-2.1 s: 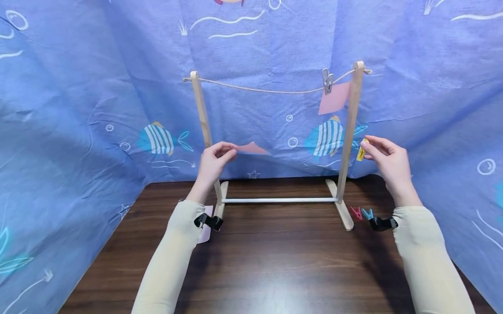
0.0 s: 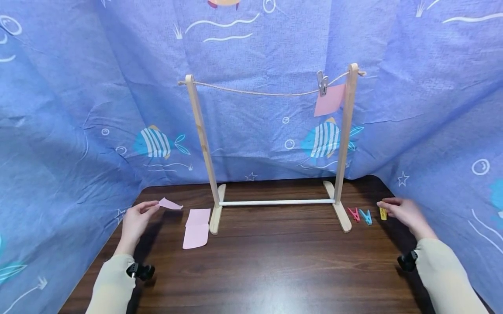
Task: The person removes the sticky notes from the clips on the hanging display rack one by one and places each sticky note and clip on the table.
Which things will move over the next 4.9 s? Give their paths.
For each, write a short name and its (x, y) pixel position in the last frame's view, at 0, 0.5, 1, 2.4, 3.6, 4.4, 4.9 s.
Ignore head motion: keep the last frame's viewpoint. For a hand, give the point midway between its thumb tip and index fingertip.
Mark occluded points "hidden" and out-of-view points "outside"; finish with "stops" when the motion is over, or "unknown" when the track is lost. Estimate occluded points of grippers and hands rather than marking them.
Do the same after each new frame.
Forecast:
pink sticky note: (170, 204) (170, 210) (174, 211) (174, 214) (178, 215) (172, 217) (172, 217)
left hand: (155, 204) (156, 213) (160, 219) (158, 222) (177, 210) (233, 181) (276, 152)
right hand: (384, 203) (384, 207) (380, 211) (381, 212) (384, 202) (373, 183) (375, 177)

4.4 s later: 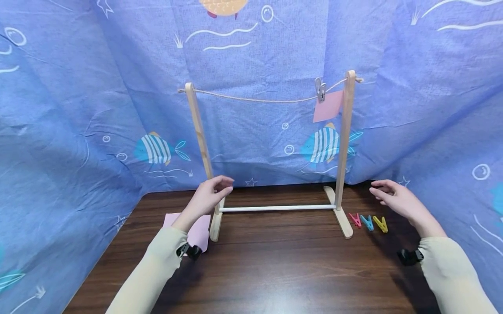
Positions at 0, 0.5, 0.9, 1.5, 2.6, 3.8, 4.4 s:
left hand: (233, 186) (275, 157) (296, 133) (318, 117) (310, 123) stops
right hand: (373, 188) (374, 181) (375, 178) (372, 167) (359, 143) (333, 77) (324, 82)

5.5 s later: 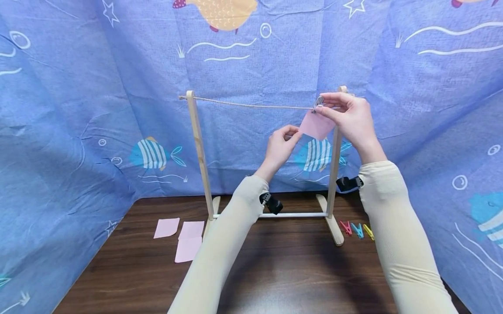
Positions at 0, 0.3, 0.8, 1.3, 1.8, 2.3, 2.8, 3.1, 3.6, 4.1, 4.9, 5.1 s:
pink sticky note: (317, 125) (315, 124) (311, 125) (299, 127) (276, 135) (256, 149) (237, 160) (219, 166) (176, 174) (152, 190) (151, 228) (155, 235)
gray clothespin: (318, 105) (317, 105) (321, 95) (326, 106) (336, 119) (347, 136) (354, 148) (360, 155) (366, 163) (372, 173) (391, 202) (391, 206)
left hand: (303, 131) (302, 131) (297, 133) (286, 136) (264, 143) (243, 154) (224, 164) (205, 169) (162, 181) (136, 199) (136, 236) (140, 240)
right hand: (320, 100) (320, 102) (327, 94) (333, 99) (339, 111) (348, 127) (356, 140) (361, 146) (368, 155) (375, 165) (394, 193) (394, 197)

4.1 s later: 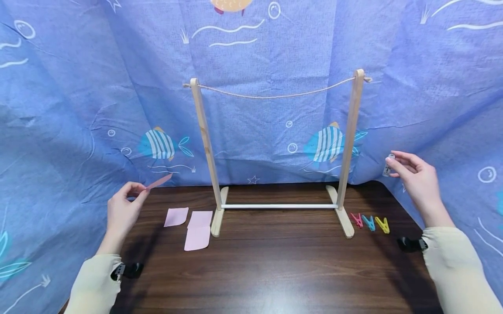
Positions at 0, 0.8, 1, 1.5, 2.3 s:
pink sticky note: (160, 181) (160, 219) (163, 226) (170, 230) hidden
gray clothespin: (388, 165) (408, 196) (408, 200) (401, 212) hidden
left hand: (144, 190) (145, 226) (149, 230) (160, 243) unknown
right hand: (392, 157) (411, 187) (411, 190) (403, 203) unknown

